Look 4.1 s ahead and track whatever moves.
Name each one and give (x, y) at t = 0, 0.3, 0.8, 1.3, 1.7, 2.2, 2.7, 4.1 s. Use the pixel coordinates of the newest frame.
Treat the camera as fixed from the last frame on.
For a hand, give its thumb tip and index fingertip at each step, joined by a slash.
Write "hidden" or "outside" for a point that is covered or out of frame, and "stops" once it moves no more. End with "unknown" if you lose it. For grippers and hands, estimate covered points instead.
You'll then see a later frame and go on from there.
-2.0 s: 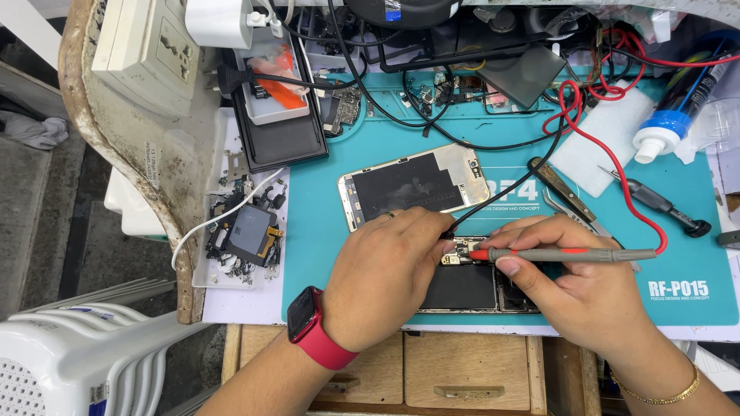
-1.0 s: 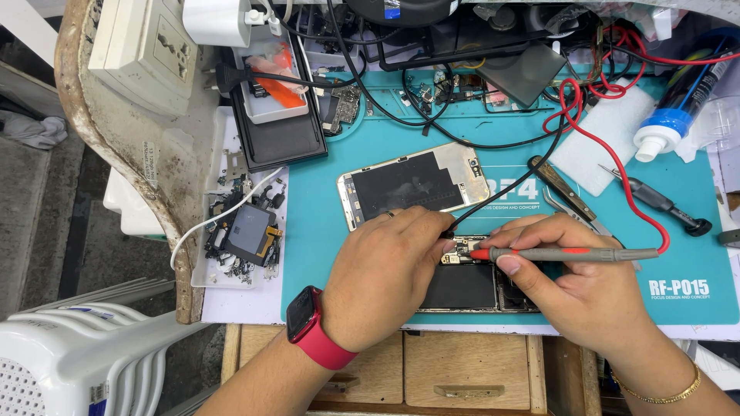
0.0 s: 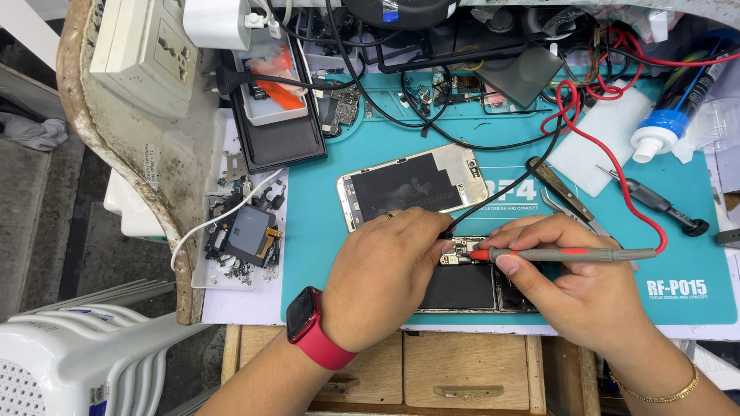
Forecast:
right hand: (503, 259)/(514, 252) (504, 258)/(515, 251) (504, 258)/(515, 251) (505, 258)/(516, 251) (509, 255)/(521, 249) (518, 251)/(522, 242) (510, 258)/(513, 246) (508, 259)/(510, 248)

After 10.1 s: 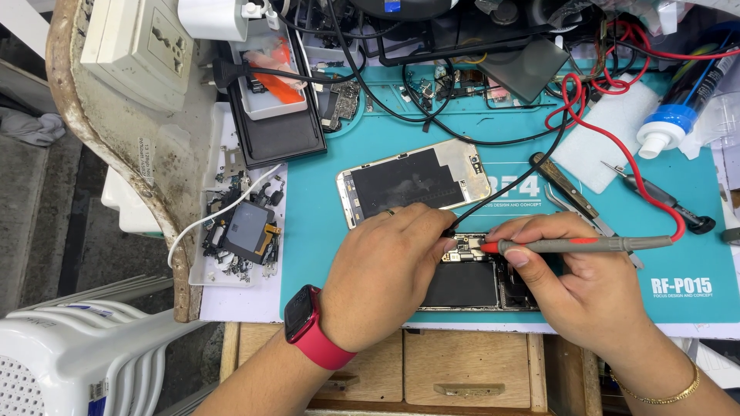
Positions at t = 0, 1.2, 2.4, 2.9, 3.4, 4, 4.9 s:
right hand: (514, 250)/(515, 241) (523, 246)/(533, 239) stops

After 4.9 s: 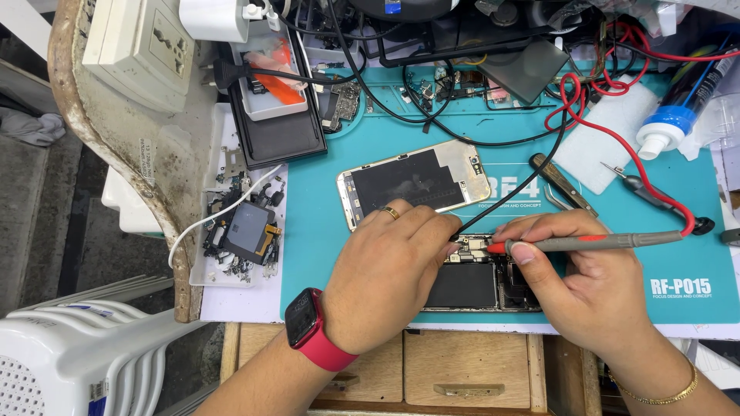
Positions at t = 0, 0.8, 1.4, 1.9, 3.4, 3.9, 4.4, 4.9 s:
grey and red test probe with red lead: (579, 243) (580, 243) (577, 243) (558, 267) (582, 253) (582, 248) stops
black test probe with black lead: (457, 235) (457, 235) (452, 233) (444, 258) (454, 240) stops
left hand: (453, 242)/(453, 233) (453, 244)/(453, 234) (456, 243)/(450, 236) (449, 271)/(442, 264) (456, 255)/(449, 245) (456, 251)/(450, 240) stops
right hand: (521, 245)/(531, 240) (520, 247)/(530, 241) (521, 248)/(527, 245) (509, 270)/(497, 271) (526, 256)/(520, 256) (524, 252)/(519, 253) stops

